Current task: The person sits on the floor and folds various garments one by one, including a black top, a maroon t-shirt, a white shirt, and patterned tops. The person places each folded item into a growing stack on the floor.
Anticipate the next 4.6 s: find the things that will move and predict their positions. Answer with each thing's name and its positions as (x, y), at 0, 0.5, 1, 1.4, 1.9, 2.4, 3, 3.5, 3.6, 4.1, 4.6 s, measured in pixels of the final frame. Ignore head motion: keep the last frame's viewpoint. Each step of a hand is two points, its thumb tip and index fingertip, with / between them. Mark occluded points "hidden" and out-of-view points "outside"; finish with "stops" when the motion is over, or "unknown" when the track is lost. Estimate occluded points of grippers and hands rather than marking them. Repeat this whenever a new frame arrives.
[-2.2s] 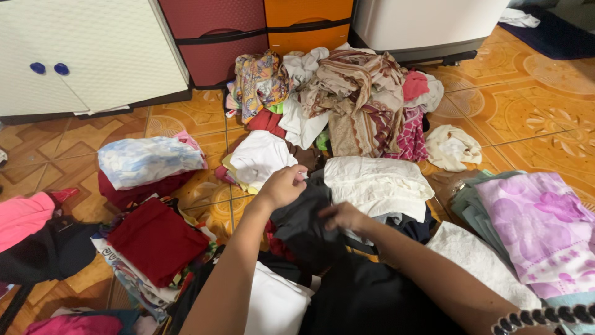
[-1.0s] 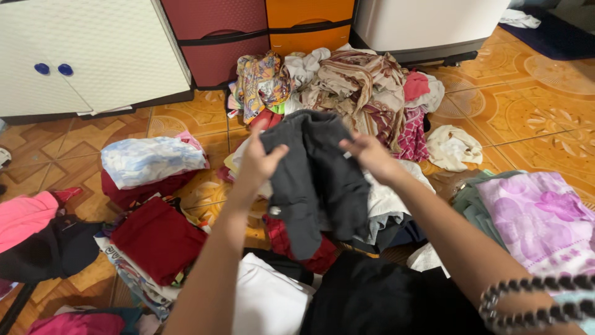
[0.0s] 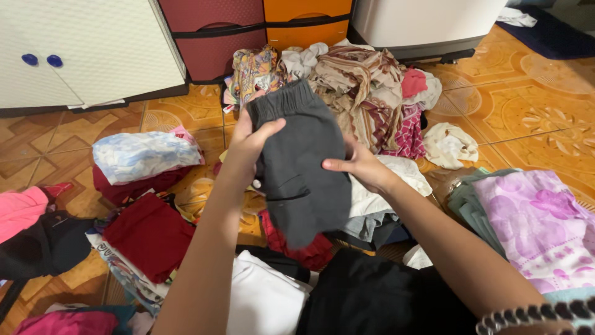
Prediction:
dark gray shorts: (302, 163) (304, 179) (301, 186) (252, 171) (213, 165) (180, 143) (208, 174) (226, 205) (223, 204) (225, 208) (229, 206)
red garment with blue trim: (296, 248) (296, 248) (296, 248) (287, 237) (285, 233) (245, 211) (233, 223) (248, 225) stops
left hand: (278, 123)/(265, 96) (277, 165)/(259, 143) (292, 159)/(275, 137) (226, 140)/(216, 148) (178, 145)/(176, 154) (138, 131)/(143, 129) (175, 162)/(181, 162) (218, 220)/(196, 205) (216, 214)/(195, 198) (232, 224)/(229, 209) (262, 187)/(256, 171)
right hand: (324, 164)/(323, 139) (325, 161)/(316, 145) (303, 146)/(303, 136) (302, 246)/(310, 235) (298, 256)/(313, 222) (251, 209)/(239, 183) (266, 223)/(251, 217) (250, 213)/(233, 190) (243, 223)/(220, 205) (252, 231)/(230, 223) (274, 210)/(264, 185)

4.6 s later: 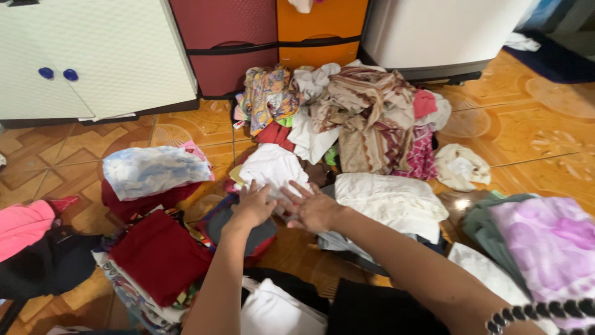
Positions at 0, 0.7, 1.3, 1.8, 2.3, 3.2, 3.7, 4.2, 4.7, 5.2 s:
lime green printed tank top: (331, 154) (331, 154) (331, 154) (331, 154) (333, 147) (333, 152) (331, 145) (360, 143) (397, 218) (383, 227)
brown garment: (316, 173) (316, 173) (316, 173) (316, 173) (316, 173) (316, 173) (316, 173) (316, 173) (316, 173) (312, 155)
left hand: (276, 203)/(269, 186) (359, 191)/(361, 170) (382, 220)/(377, 187) (383, 226)/(369, 202) (382, 224)/(375, 190) (381, 224)/(371, 197) (379, 223)/(369, 196) (378, 217)/(370, 193) (325, 185)/(322, 185) (328, 166)/(328, 155)
right hand: (290, 228)/(279, 201) (386, 180)/(379, 152) (375, 163)/(362, 145) (338, 167)/(336, 166) (344, 159)/(335, 145) (330, 179)/(322, 162) (328, 162)/(326, 156) (370, 101)/(365, 99) (367, 203)/(373, 182) (358, 207)/(363, 186)

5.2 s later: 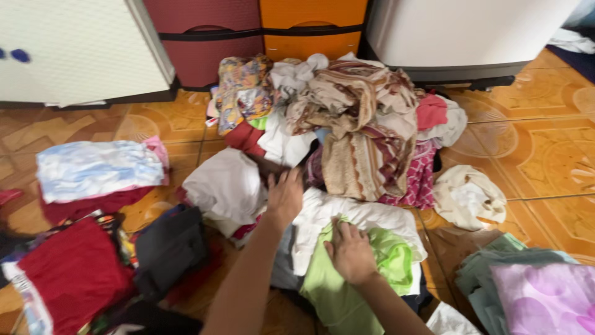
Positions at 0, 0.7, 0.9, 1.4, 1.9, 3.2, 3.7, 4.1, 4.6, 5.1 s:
lime green printed tank top: (353, 274) (360, 282) (353, 283) (289, 223) (324, 233) (310, 261) (287, 255) (282, 247) (275, 245) (276, 235)
brown garment: (274, 174) outside outside stops
left hand: (298, 187)/(300, 173) outside (128, 199)/(127, 192) (240, 216)/(265, 185) (268, 199)/(269, 191) (231, 231)/(235, 222) (200, 230)/(196, 221) (192, 225)/(199, 207) (178, 204)/(181, 202) (176, 184)/(174, 161)
right hand: (326, 244)/(336, 218) (349, 241)/(348, 215) (338, 228)/(334, 201) (338, 162)/(337, 125) (390, 217)/(370, 155) (439, 214)/(424, 183) (358, 269)/(367, 250) (361, 244)/(366, 224) (379, 242)/(387, 230) (388, 225)/(395, 216)

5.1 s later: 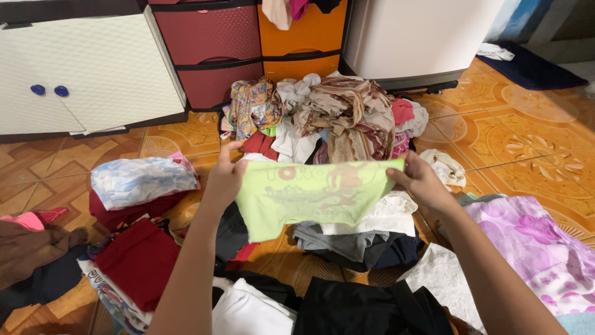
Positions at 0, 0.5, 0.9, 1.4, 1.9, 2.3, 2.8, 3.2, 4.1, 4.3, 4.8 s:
lime green printed tank top: (311, 195) (306, 180) (277, 189) (232, 213) (149, 243) (160, 263) (137, 261) stops
small cream garment: (443, 168) (443, 168) (443, 168) (443, 168) (443, 168) (443, 168) (443, 168) (443, 168) (443, 168) (437, 170) (426, 160)
left hand: (245, 161)/(240, 147) (236, 176)/(235, 160) (182, 171)/(177, 161) (140, 250)/(143, 249) (84, 249)/(74, 246) (147, 245)/(135, 230) (222, 188)/(213, 169) (339, 194)/(342, 178) (390, 225)/(387, 198) (390, 227)/(386, 199) (387, 211)/(371, 175)
right hand: (390, 170)/(393, 165) (369, 177)/(364, 151) (329, 154)/(323, 149) (199, 176)/(201, 169) (160, 275)/(145, 277) (181, 272)/(166, 268) (288, 201)/(280, 196) (376, 195)/(367, 184) (407, 190)/(414, 175) (407, 190)/(409, 174) (407, 166)/(419, 147)

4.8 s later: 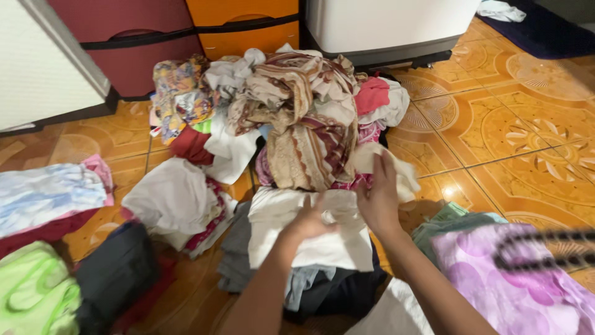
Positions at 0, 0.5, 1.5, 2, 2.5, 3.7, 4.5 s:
small cream garment: (389, 172) (239, 219) outside stops
pink and white lattice-patterned top: (367, 138) (367, 138) (367, 138) (367, 138) (370, 160) (351, 152) (213, 215)
left hand: (340, 236)/(325, 187) (217, 199)/(223, 192) (82, 228)/(74, 230) (314, 250)/(319, 212) (303, 264)/(327, 226) (345, 215)/(321, 164) (115, 208)/(102, 179)
right hand: (361, 183)/(376, 157) (212, 251)/(188, 221) (219, 246)/(205, 223) (332, 212)/(330, 195) (364, 202)/(361, 184) (386, 117)/(373, 104) (276, 73)/(276, 58)

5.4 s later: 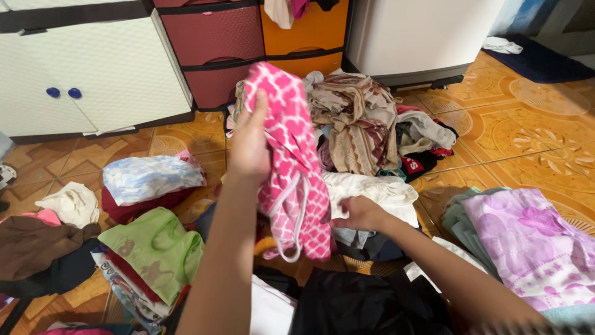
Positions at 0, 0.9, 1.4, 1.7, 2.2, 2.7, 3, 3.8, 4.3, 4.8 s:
pink and white lattice-patterned top: (290, 163) (293, 179) (295, 173) (287, 184) (320, 202) (332, 193) (331, 168) (320, 172) (311, 200) (309, 173)
left hand: (259, 98)/(279, 102) (230, 122)/(221, 110) (233, 134)/(225, 122) (249, 150)/(235, 134) (257, 166)/(253, 154) (228, 161)/(226, 160) (202, 143)/(205, 134) (298, 139)/(297, 138) (303, 151)/(322, 124) (300, 136)/(311, 101)
right hand: (332, 227)/(344, 210) (403, 154)/(397, 152) (415, 144)/(409, 142) (405, 182)/(405, 187) (406, 152)/(405, 153) (456, 138)/(466, 121) (459, 144)/(454, 120) (363, 142)/(364, 135) (336, 169)/(350, 119) (349, 180)/(343, 173)

